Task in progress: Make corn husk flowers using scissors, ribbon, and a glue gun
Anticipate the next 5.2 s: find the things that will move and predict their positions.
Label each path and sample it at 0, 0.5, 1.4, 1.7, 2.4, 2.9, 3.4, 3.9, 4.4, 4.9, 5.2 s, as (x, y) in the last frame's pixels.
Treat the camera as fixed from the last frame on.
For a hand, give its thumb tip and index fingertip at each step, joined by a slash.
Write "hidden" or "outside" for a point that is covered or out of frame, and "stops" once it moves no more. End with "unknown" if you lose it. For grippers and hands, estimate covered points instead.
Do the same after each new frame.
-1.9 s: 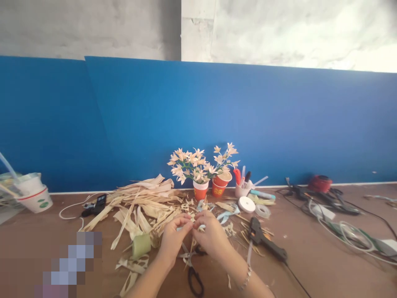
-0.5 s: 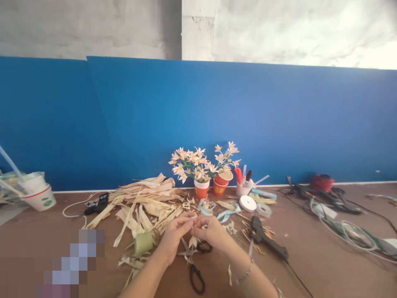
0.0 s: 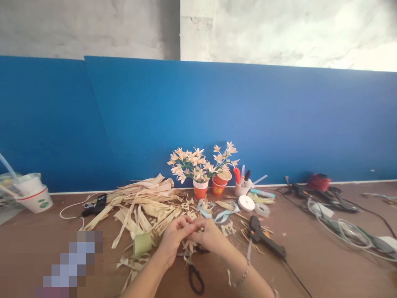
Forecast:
small corn husk flower: (192, 221) (182, 211) (182, 204) (181, 209) (185, 224) (186, 223) (187, 222) stops
light blue ribbon: (222, 215) (212, 221) (221, 218) stops
left hand: (194, 224)/(190, 231) (183, 215)/(183, 212) (180, 212)/(175, 208) (183, 214)/(182, 209) (191, 227)/(191, 233) (191, 228)/(190, 233) (190, 226)/(190, 232) (190, 227)/(192, 230) stops
right hand: (188, 236)/(188, 241) (213, 198)/(215, 206) (188, 206)/(185, 207) (187, 214)/(183, 215) (235, 232)/(231, 229) (228, 229)/(223, 232) (230, 233)/(226, 235) (222, 234)/(219, 235) (199, 246)/(200, 246) stops

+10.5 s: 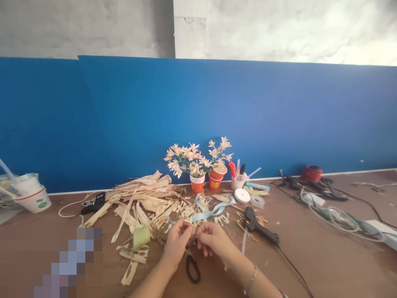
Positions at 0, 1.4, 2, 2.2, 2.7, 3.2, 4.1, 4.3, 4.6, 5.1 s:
small corn husk flower: (188, 218) (187, 220) (190, 219) (190, 219) (193, 220) (200, 219) (202, 218) stops
left hand: (193, 227)/(190, 230) (194, 223)/(195, 228) (196, 224)/(196, 233) (196, 224)/(196, 233) (199, 228)/(198, 234) (201, 230)/(199, 235) (201, 229)/(201, 235) (201, 228)/(200, 234) (201, 230)/(202, 238) (204, 230)/(200, 232)
right hand: (198, 237)/(198, 238) (195, 237)/(191, 234) (192, 234)/(197, 236) (192, 233)/(196, 236) (197, 226)/(196, 229) (200, 226)/(202, 230) (200, 225)/(202, 229) (200, 226)/(201, 228) (200, 227)/(202, 232) (200, 227)/(203, 229)

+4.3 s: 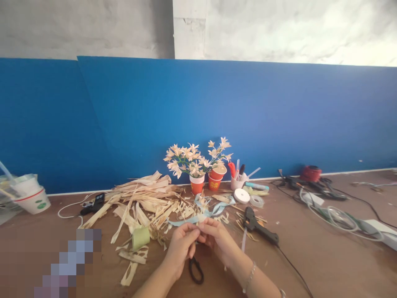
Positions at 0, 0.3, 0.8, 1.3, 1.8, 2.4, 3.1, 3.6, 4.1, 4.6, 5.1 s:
small corn husk flower: (202, 218) (202, 218) (203, 216) (194, 224) (190, 222) (188, 215) stops
black hot glue gun: (254, 224) (254, 224) (254, 224) (254, 224) (235, 224) (212, 223) (209, 227) stops
left hand: (201, 229)/(200, 234) (201, 230)/(202, 239) (204, 230)/(200, 233) (197, 224)/(194, 230) (196, 223)/(193, 228) (191, 222)/(189, 226) (191, 224)/(190, 228) stops
right hand: (200, 226)/(201, 228) (199, 227)/(201, 233) (200, 227)/(203, 229) (227, 225)/(228, 220) unknown

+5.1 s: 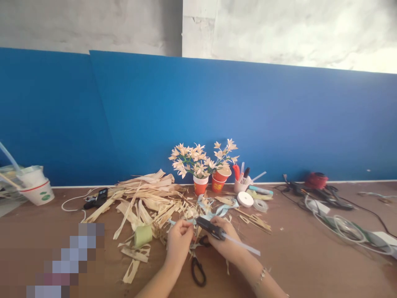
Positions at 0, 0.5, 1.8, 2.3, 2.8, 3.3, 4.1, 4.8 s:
small corn husk flower: (190, 215) (189, 215) (189, 214) (189, 215) (176, 203) (180, 207) (186, 213) (187, 213)
black hot glue gun: (213, 229) (212, 231) (214, 232) (223, 235) (252, 221) (254, 225) stops
left hand: (194, 225)/(193, 230) (194, 225)/(193, 230) (194, 225)/(193, 229) (196, 226)/(195, 230) (179, 212)/(177, 213) unknown
right hand: (211, 235)/(209, 240) (212, 236)/(209, 241) (208, 234)/(208, 240) (218, 237)/(222, 243) (260, 230)/(257, 223) (177, 224)/(174, 223) (186, 221)/(190, 224) (186, 218)/(192, 224)

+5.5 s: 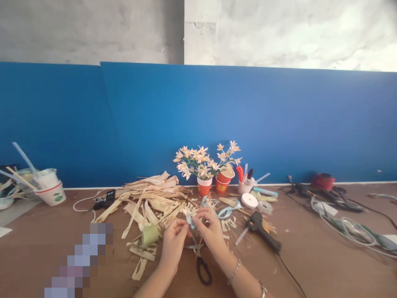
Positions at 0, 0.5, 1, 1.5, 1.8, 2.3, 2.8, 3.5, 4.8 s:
small corn husk flower: (189, 213) (191, 214) (190, 214) (190, 216) (189, 216) (185, 218) (183, 218) stops
right hand: (194, 218)/(194, 220) (193, 220)/(192, 226) (194, 220)/(196, 227) (193, 225)/(194, 225) (191, 224)/(191, 223) (192, 227)/(192, 231) (190, 228)/(192, 230) (188, 225)/(189, 234) (186, 227)/(189, 232)

